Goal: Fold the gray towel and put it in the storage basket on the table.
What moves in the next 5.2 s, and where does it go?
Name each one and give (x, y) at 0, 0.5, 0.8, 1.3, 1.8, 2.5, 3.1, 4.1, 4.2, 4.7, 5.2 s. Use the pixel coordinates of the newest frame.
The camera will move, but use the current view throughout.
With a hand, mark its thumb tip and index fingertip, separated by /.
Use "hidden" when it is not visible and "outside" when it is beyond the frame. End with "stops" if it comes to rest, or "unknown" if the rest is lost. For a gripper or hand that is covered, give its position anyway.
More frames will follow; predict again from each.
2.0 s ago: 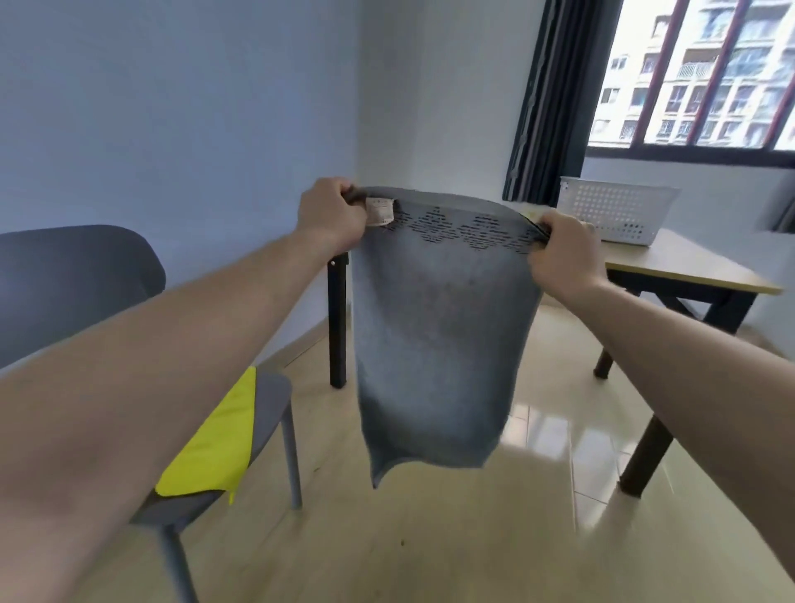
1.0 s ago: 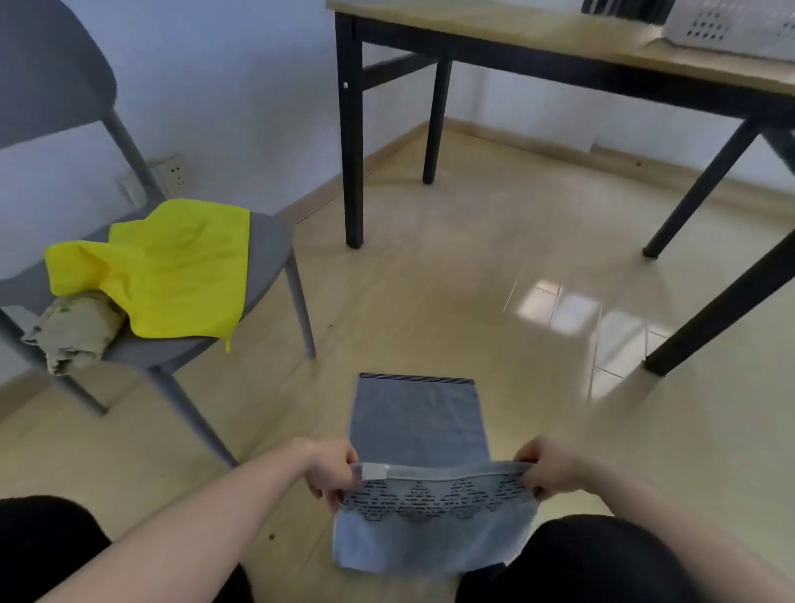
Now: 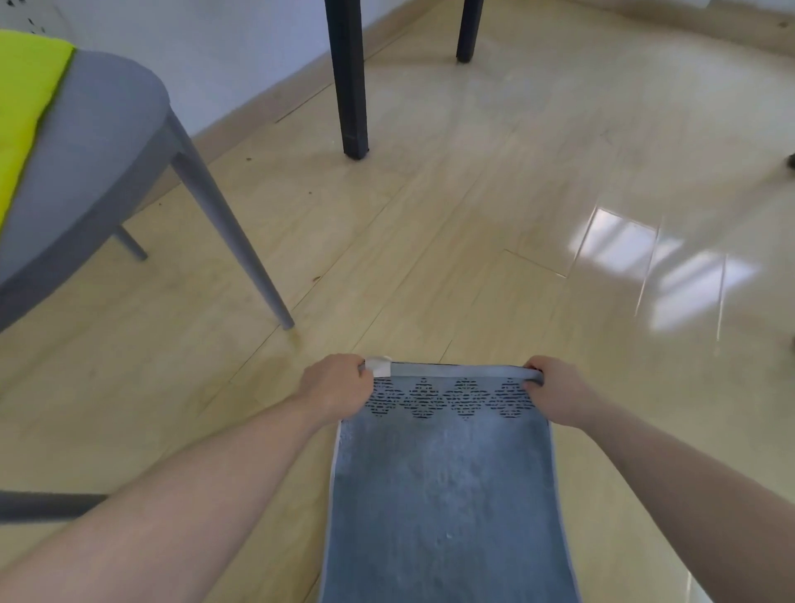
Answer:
gray towel: (447, 491) (445, 478) (446, 485) (447, 466) (449, 497) (447, 501) (418, 505) (429, 513) (433, 500) (445, 505) (436, 509)
left hand: (360, 367)/(361, 383) (364, 373)/(359, 352) (364, 377)/(370, 357) (359, 380)/(379, 362) (345, 544)/(358, 531) (437, 596)/(457, 523) (362, 499)/(365, 481) (401, 466)/(407, 451) (401, 456)/(409, 437) (386, 508)/(414, 496) (417, 508)/(402, 500)
right hand: (532, 379)/(527, 385) (506, 389)/(511, 360) (507, 380)/(508, 371) (556, 403)/(548, 395) (550, 576)/(542, 558) (533, 506)/(537, 503) (438, 481)/(441, 470) (468, 471)/(457, 450) (473, 458)/(467, 441) (485, 523)/(480, 507) (460, 525)/(464, 540)

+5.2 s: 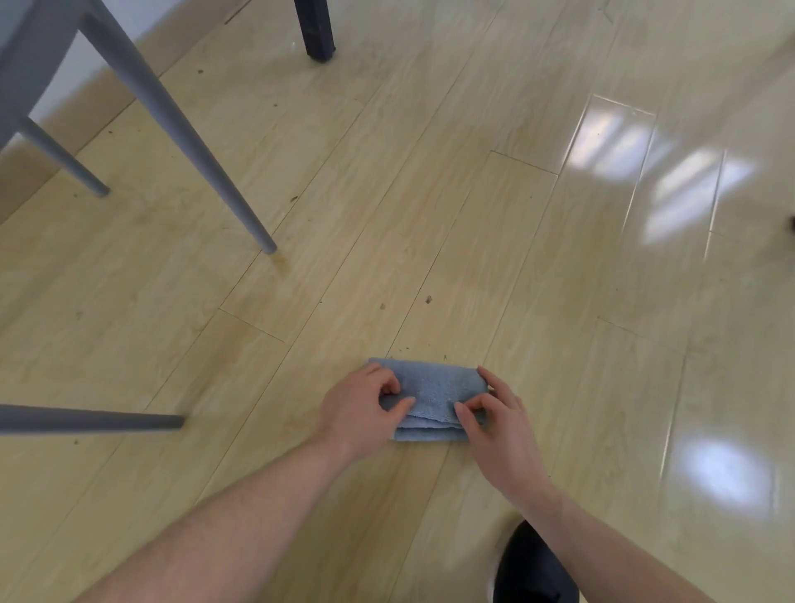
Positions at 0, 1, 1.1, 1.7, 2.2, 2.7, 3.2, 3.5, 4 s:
gray towel: (432, 399) (414, 302) (440, 235) hidden hidden hidden hidden hidden hidden
left hand: (413, 399)/(400, 394) (359, 284)/(332, 287) (360, 221)/(313, 214) unknown
right hand: (455, 410)/(459, 422) (463, 296)/(487, 259) (515, 221)/(550, 179) unknown

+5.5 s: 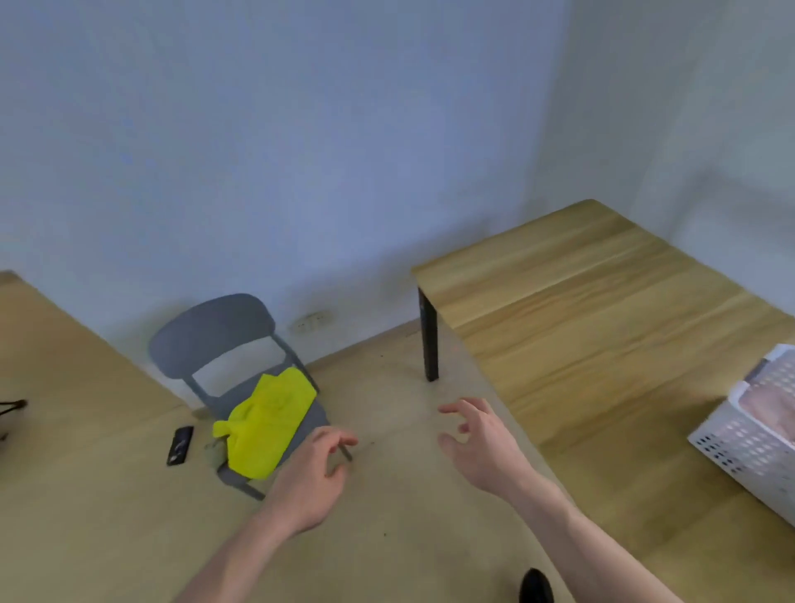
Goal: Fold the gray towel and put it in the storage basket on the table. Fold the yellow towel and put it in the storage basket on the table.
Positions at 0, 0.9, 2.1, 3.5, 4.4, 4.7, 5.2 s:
yellow towel: (266, 421) (266, 421) (217, 379) (291, 547) (363, 560) (392, 511) (365, 555)
left hand: (340, 468)/(357, 446) (149, 460)/(163, 444) (186, 377)/(196, 373) (280, 478)/(282, 485) (357, 507)/(353, 511) (361, 469)/(360, 477) (319, 541)/(318, 535)
right hand: (440, 433)/(440, 409) (241, 425)/(246, 411) (186, 465)/(190, 447) (308, 579)/(297, 590) (399, 580)/(395, 577) (412, 541)/(408, 539) outside

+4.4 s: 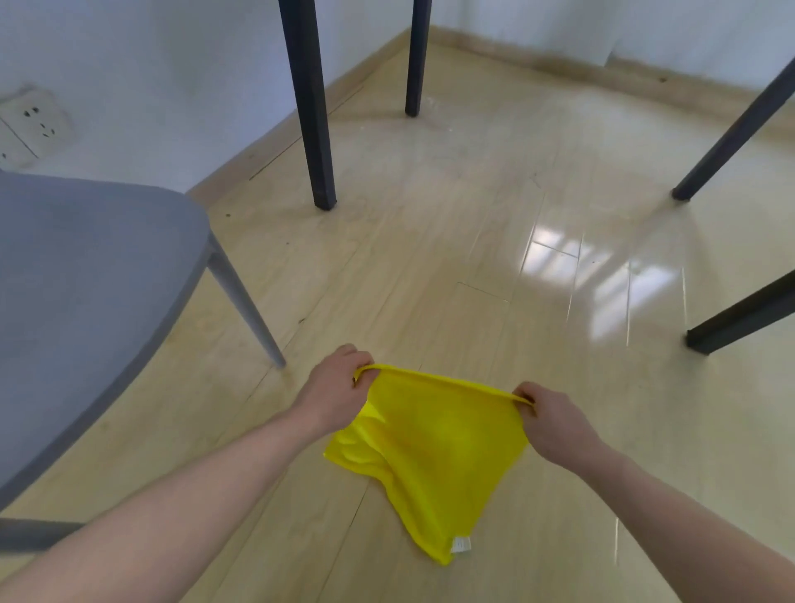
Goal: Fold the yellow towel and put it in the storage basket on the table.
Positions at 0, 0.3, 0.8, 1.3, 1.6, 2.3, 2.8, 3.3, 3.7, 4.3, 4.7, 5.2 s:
yellow towel: (431, 450) (456, 307) (477, 425) outside outside (433, 587) (474, 597) (427, 599) (426, 595) outside (443, 593) (441, 596)
left hand: (376, 368)/(374, 378) (382, 216)/(386, 241) (386, 441)/(362, 447) (362, 585)/(349, 592) (356, 560)/(352, 557) (381, 601)/(389, 559) outside/(384, 579) (354, 592)/(366, 559) (379, 559)/(378, 528) (400, 569)/(405, 559) (404, 556)/(421, 547) (401, 601)/(412, 587)
right hand: (524, 406)/(513, 409) (584, 256)/(571, 264) (590, 475)/(587, 483) outside/(538, 598) (515, 555)/(509, 539) (493, 576)/(518, 566) (539, 566)/(543, 548) (427, 584)/(424, 547) (464, 564)/(464, 539) (461, 562)/(454, 546) (484, 563)/(474, 551) outside

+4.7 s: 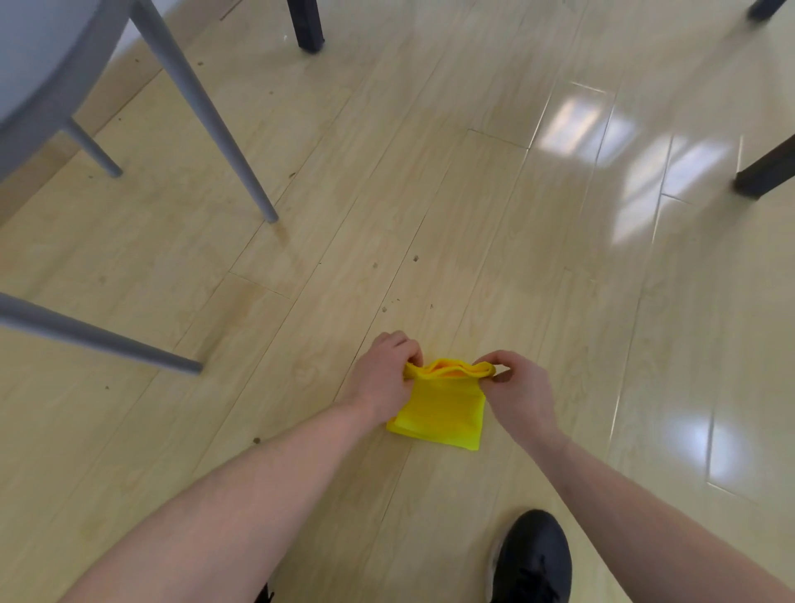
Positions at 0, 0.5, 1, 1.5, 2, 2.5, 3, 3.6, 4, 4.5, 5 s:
left hand: (404, 377)/(420, 368) (402, 416)/(413, 407) (413, 417)/(389, 385) (412, 390)/(408, 395) outside unknown
right hand: (483, 380)/(474, 370) (474, 440)/(463, 428) (461, 429)/(486, 389) (470, 420)/(485, 407) unknown

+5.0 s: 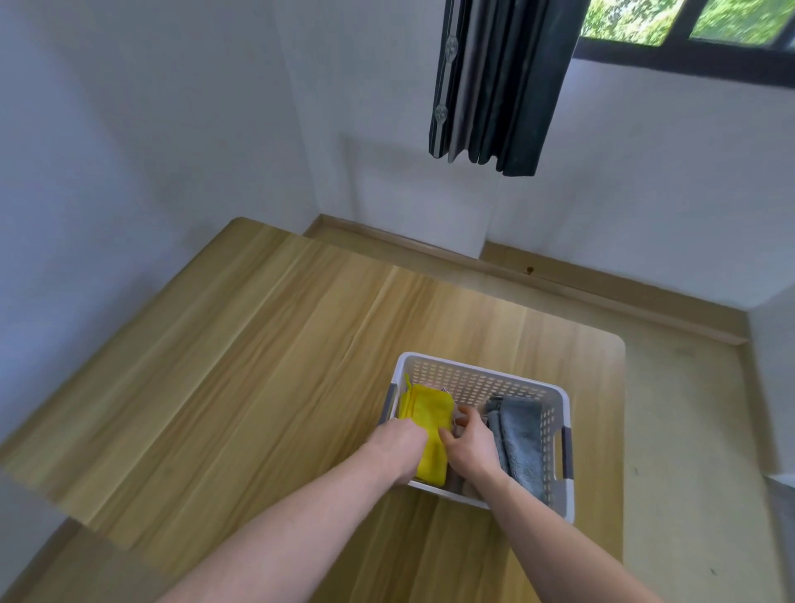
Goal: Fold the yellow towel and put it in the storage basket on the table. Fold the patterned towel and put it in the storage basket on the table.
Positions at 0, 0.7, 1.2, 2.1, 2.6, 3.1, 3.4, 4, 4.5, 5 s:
yellow towel: (427, 430) (402, 452) stops
left hand: (400, 453)/(404, 448) outside outside outside outside outside outside unknown
right hand: (439, 429)/(455, 410) outside outside outside outside outside outside unknown

